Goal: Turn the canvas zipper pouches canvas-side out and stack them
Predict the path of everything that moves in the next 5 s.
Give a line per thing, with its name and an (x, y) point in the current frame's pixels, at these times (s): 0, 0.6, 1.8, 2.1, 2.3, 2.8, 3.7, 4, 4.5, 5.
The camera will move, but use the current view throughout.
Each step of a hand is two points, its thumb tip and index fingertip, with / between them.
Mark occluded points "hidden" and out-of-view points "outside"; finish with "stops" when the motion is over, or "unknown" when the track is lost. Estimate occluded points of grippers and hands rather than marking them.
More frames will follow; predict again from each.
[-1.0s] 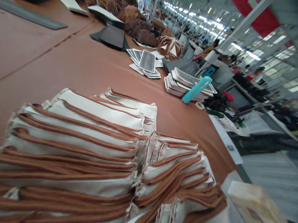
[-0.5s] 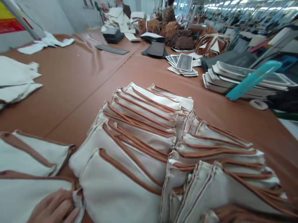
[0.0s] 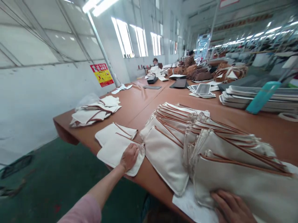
cream canvas zipper pouch: (119, 155) (121, 161) hidden outside outside outside outside outside outside outside

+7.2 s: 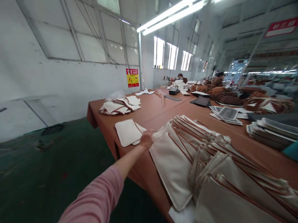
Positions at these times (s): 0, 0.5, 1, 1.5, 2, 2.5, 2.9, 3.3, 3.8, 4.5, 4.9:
cream canvas zipper pouch: (128, 132) (128, 127) (166, 157) hidden hidden hidden hidden hidden hidden hidden hidden
left hand: (158, 137)/(157, 133) (143, 133)/(142, 131) (145, 156)/(152, 157) unknown

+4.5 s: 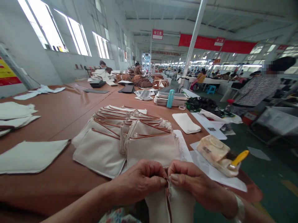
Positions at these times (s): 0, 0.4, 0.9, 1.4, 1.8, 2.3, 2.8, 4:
cream canvas zipper pouch: (169, 204) (170, 207) (170, 207) (170, 206) (168, 207) (167, 213) (171, 211) (204, 213)
left hand: (169, 185)/(165, 189) (163, 179)/(157, 190) (159, 179)/(162, 182) (157, 177)/(160, 180) (166, 187)/(168, 192) (175, 185)/(165, 194) (170, 189)/(163, 197) (163, 195)/(151, 192)
right hand: (169, 176)/(174, 185) (167, 184)/(170, 185) (169, 181)/(172, 181) (168, 181)/(173, 185) (168, 184)/(170, 186) (174, 190)/(172, 195) (181, 176)/(178, 190) (208, 154)/(209, 163)

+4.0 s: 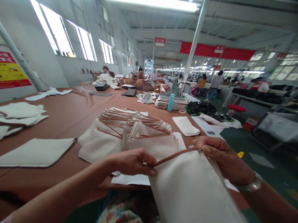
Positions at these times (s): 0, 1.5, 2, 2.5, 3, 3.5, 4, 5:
cream canvas zipper pouch: (193, 191) (164, 191) (166, 184) (169, 185) (165, 184) (167, 185) (173, 184) (190, 176)
left hand: (161, 177)/(151, 177) (161, 176)/(160, 181) (165, 173)/(162, 171) (164, 162)/(156, 172) (163, 156)/(160, 171) (169, 167)/(162, 174) (173, 167)/(166, 175) (191, 162)/(188, 176)
right hand: (199, 146)/(200, 154) (171, 160)/(167, 172) (170, 170)/(173, 176) (171, 168)/(174, 178) (169, 166)/(173, 177) (170, 166)/(175, 178) (176, 165)/(178, 177) (239, 152)/(241, 159)

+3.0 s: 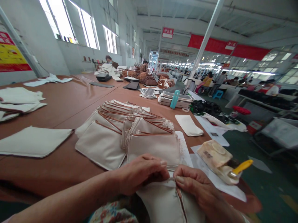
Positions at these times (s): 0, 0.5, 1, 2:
cream canvas zipper pouch: (170, 202) (172, 201) (178, 199) (198, 191)
yellow-handled brush: (241, 168) (241, 168) (241, 168) (250, 166)
left hand: (169, 165)/(163, 182) (174, 178)/(165, 185) (179, 179)/(169, 186) (201, 173)/(195, 188)
right hand: (176, 179)/(179, 190) (176, 177)/(179, 190) (183, 176)/(184, 189) (248, 161)/(249, 169)

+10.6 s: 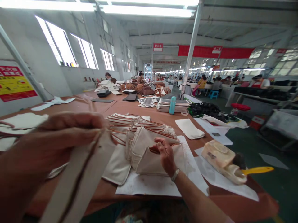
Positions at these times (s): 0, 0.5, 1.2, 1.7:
cream canvas zipper pouch: (81, 183) (152, 200) (161, 197) (166, 201)
cream canvas zipper pouch: (159, 161) (160, 153) stops
left hand: (106, 137)/(110, 138) (164, 172)/(163, 180) (163, 181)/(160, 186) (163, 182)/(160, 188)
right hand: (160, 143)/(157, 142) (167, 173)/(164, 170) (167, 169)/(169, 179) (161, 181)/(167, 183)

